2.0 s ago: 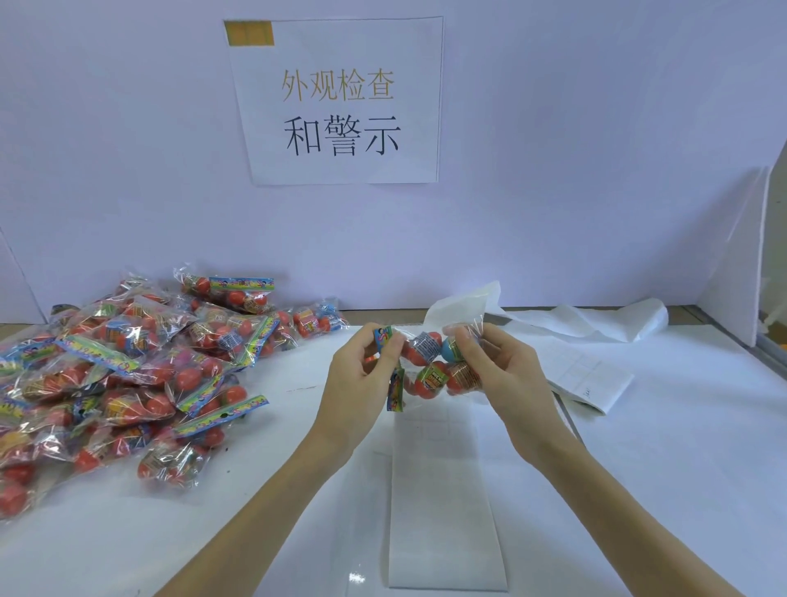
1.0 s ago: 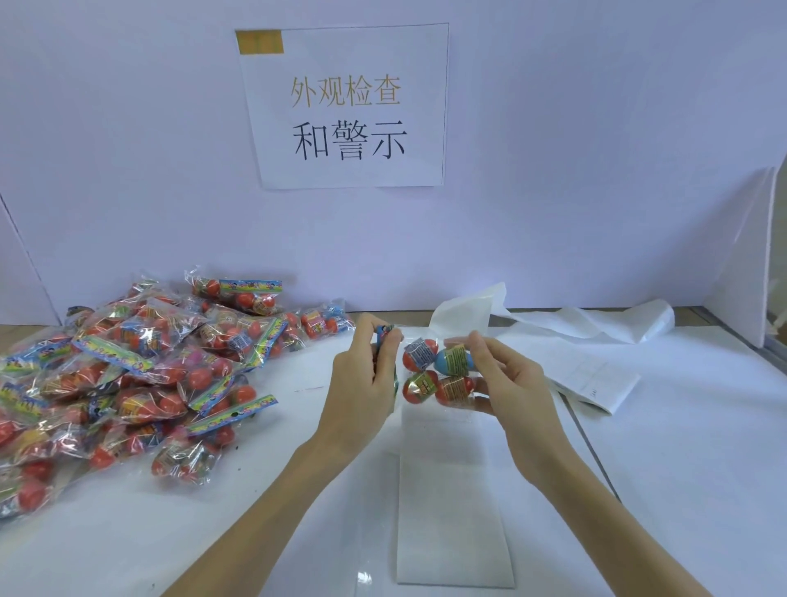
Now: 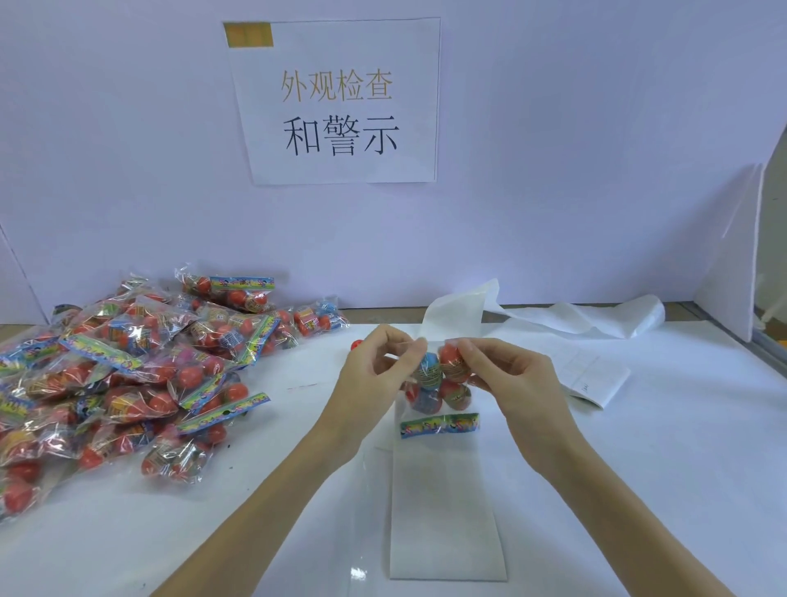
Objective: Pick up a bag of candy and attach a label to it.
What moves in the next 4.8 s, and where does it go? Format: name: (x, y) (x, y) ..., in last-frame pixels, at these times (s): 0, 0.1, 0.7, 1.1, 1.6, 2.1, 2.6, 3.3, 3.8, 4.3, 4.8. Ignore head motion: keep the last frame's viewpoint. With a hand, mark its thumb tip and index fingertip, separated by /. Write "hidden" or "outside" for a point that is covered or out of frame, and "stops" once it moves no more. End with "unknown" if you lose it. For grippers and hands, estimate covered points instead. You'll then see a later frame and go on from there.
clear candy bag with red and blue eggs: (438, 385) (441, 388) (444, 398) (439, 382) (445, 344) (454, 366) (444, 372) (431, 391) (421, 370) (428, 344) (426, 358)
left hand: (420, 342)/(412, 357) (417, 337)/(405, 360) (416, 342)/(426, 343) (399, 328)/(406, 348) (409, 329)/(417, 318) (430, 339)/(428, 345) (415, 343)/(421, 358) (408, 338)/(417, 358) (385, 327)/(395, 344) (401, 324)/(416, 342) (410, 340)/(404, 338)
right hand: (463, 342)/(448, 345) (469, 336)/(449, 342) (434, 362)/(430, 362) (470, 327)/(432, 344) (470, 338)/(458, 341) (467, 334)/(457, 354) (478, 332)/(448, 348) (457, 347)/(442, 374) (444, 370)/(432, 378) (456, 370)/(449, 341) (482, 330)/(474, 326)

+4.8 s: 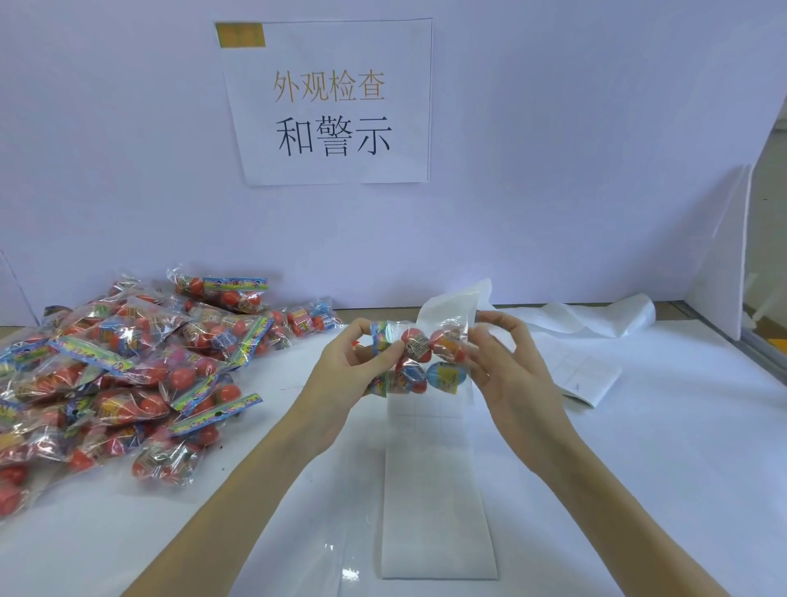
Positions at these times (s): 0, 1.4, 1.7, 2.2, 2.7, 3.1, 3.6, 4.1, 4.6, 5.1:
clear candy bag with red and blue eggs: (418, 358) (426, 378) (413, 374) (432, 388) (423, 326) (408, 342) (402, 358) (413, 331) (351, 309) (377, 319)
left hand: (402, 340)/(397, 338) (404, 340)/(405, 330) (404, 337)/(403, 334) (392, 340)/(391, 349) (403, 341)/(390, 333) (385, 330)/(399, 334) (416, 339)/(424, 350) (415, 348)/(388, 323) (368, 348)/(386, 341) (406, 360)/(408, 358)
right hand: (474, 330)/(466, 326) (441, 358)/(448, 364) (450, 349)/(438, 354) (466, 341)/(444, 352) (452, 356)/(446, 354) (442, 366)/(445, 338) (433, 385)/(428, 368) (452, 353)/(447, 349) (453, 385)/(445, 352) (455, 371)/(446, 353)

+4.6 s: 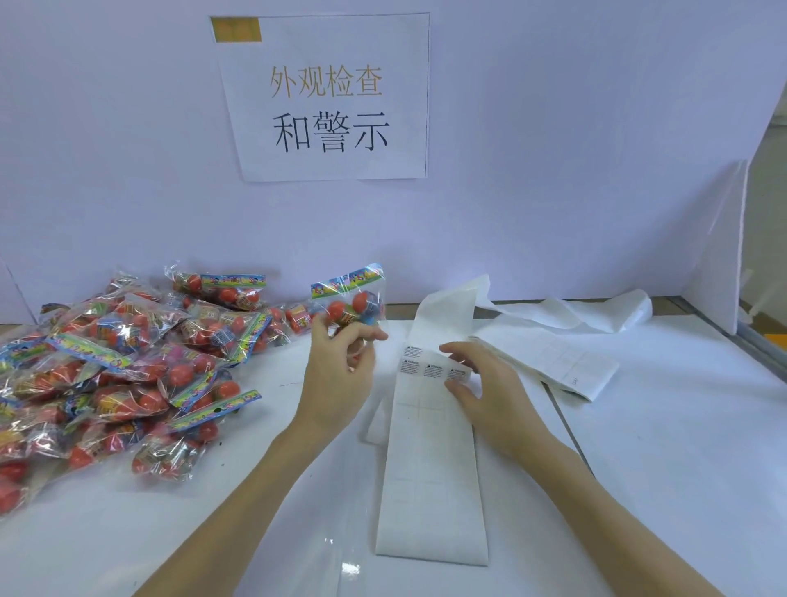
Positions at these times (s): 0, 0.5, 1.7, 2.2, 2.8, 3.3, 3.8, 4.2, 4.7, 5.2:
clear candy bag with red and blue eggs: (349, 305) (376, 315) (390, 332) (387, 330) (381, 329) (385, 333) (392, 329) stops
small white warning label: (413, 353) (416, 353) hidden hidden hidden hidden hidden hidden hidden (424, 366)
long white label backing strip: (430, 433) (431, 437) (438, 457) (439, 458) (434, 457) (436, 461) (442, 457) stops
left hand: (367, 344)/(384, 337) (404, 356)/(406, 354) (407, 356)/(404, 379) (407, 357)/(400, 382) (398, 353)/(403, 375) (393, 358)/(400, 386) (416, 368)/(415, 366) (412, 363)/(413, 376) (410, 351)/(398, 381) (412, 363)/(414, 369)
right hand: (451, 380)/(443, 348) (454, 366)/(445, 348) (428, 373)/(421, 359) (427, 374)/(422, 358) (423, 374)/(417, 360) (426, 373)/(420, 366) (432, 370)/(429, 354) (432, 370)/(426, 365) (416, 375)/(419, 370) (432, 368)/(429, 365)

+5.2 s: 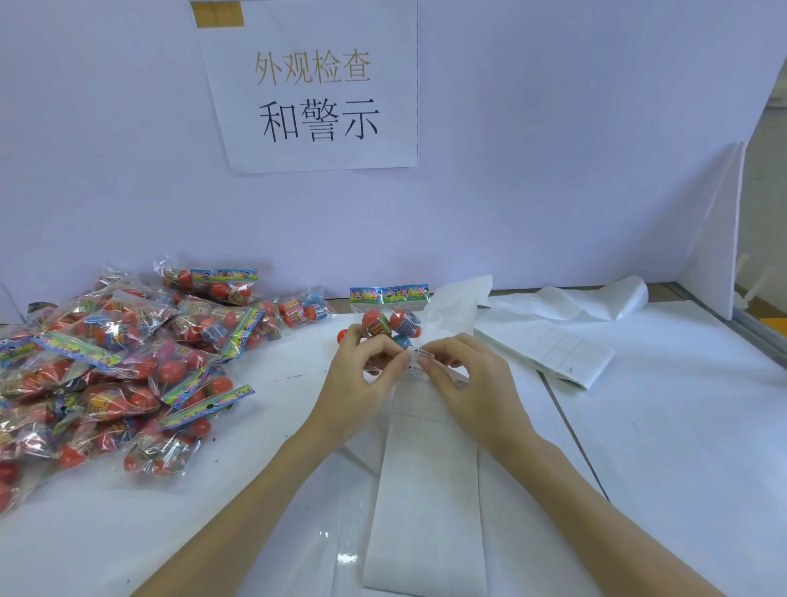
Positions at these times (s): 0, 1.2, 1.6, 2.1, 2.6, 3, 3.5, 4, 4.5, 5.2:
clear candy bag with red and blue eggs: (390, 322) (358, 302) (400, 314) (395, 318) (412, 325) (412, 330) (414, 327) (472, 307) hidden hidden
clear candy bag with red eggs: (203, 322) (203, 322) (203, 322) (203, 322) (203, 322) (203, 322) (203, 322) (203, 322) (207, 319) (390, 316)
small white warning label: (418, 357) (441, 325) (425, 335) (419, 341) (427, 349) (426, 352) (426, 349) hidden hidden hidden
left hand: (406, 355)/(408, 360) (387, 330)/(381, 288) (428, 354)/(422, 300) (411, 339)/(416, 307) (427, 343)/(377, 288) (417, 345)/(406, 321) (417, 338)/(406, 317) (383, 326)/(389, 303) (247, 370)/(239, 342) (387, 323)/(383, 305)
right hand: (426, 360)/(423, 356) (451, 329)/(465, 277) (438, 330)/(458, 293) (430, 343)/(449, 310) (431, 336)/(433, 344) (430, 337)/(431, 353) (430, 336)/(444, 359) (499, 292)/(470, 302) (479, 297)/(437, 310) (435, 331)/(422, 332)

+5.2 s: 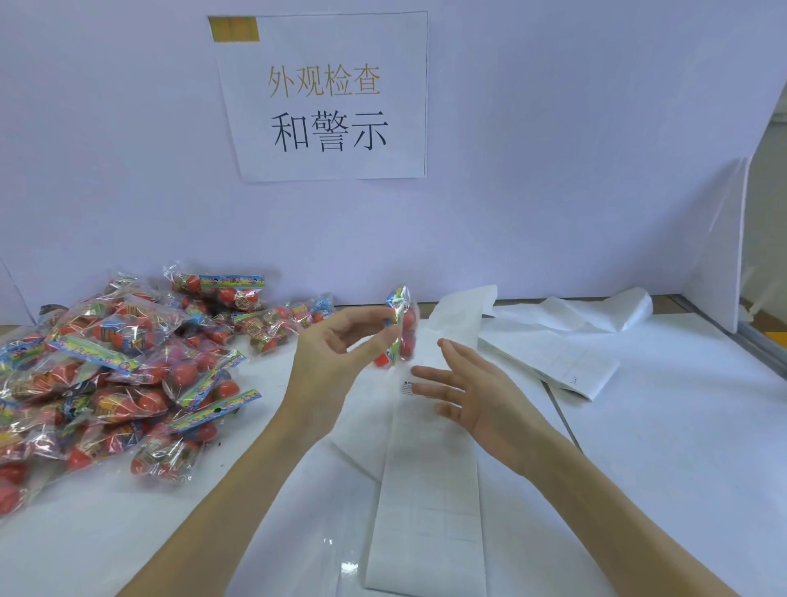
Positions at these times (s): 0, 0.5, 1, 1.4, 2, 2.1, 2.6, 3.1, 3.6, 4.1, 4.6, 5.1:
clear candy bag with red eggs: (398, 325) (430, 364) (421, 374) (418, 385) (425, 379) (425, 380) (447, 377) (428, 380) (444, 390) (456, 401) (442, 384) (447, 380)
left hand: (394, 331)/(390, 314) (403, 325)/(397, 323) (393, 329)/(403, 338) (407, 347)/(411, 350) (418, 342)/(413, 350) (411, 340)/(405, 347) (399, 348)/(411, 349) (403, 352)/(398, 351) (410, 351)/(403, 365) (423, 355)/(418, 335) (403, 357)/(402, 345) (408, 343)/(404, 342)
right hand: (441, 340)/(427, 340) (435, 349)/(437, 338) (455, 338)/(438, 346) (431, 365)/(435, 369) (438, 349)/(440, 361) (449, 341)/(439, 352) (485, 324)/(463, 331) (443, 349)/(439, 344) (453, 334)/(434, 344) (469, 328)/(444, 340) (425, 365)/(437, 357) (470, 326)/(434, 348)

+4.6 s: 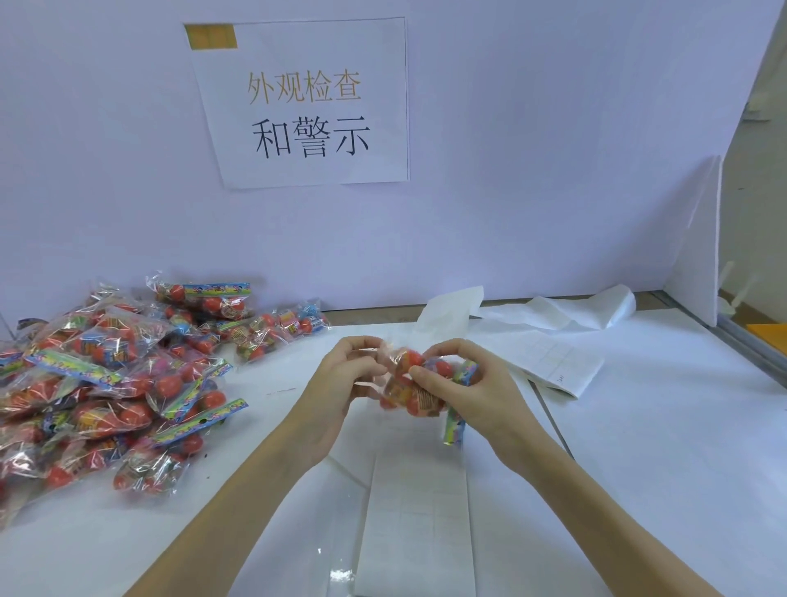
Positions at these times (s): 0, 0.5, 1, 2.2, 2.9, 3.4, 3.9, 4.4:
clear candy bag with red eggs: (425, 388) (431, 383) (426, 366) (431, 377) (406, 355) (423, 384) (409, 371) (400, 383)
left hand: (389, 362)/(388, 349) (392, 348)/(389, 346) (391, 349)/(385, 335) (383, 351)/(383, 370) (371, 348)/(377, 351) (384, 343)/(401, 361) (364, 331)/(386, 340) (370, 327)/(377, 342)
right hand: (410, 369)/(422, 360) (455, 328)/(419, 351) (447, 336)/(428, 353) (455, 329)/(442, 346) (435, 350)/(433, 345) (447, 341)/(428, 347) (421, 375)/(418, 364) (443, 336)/(411, 362)

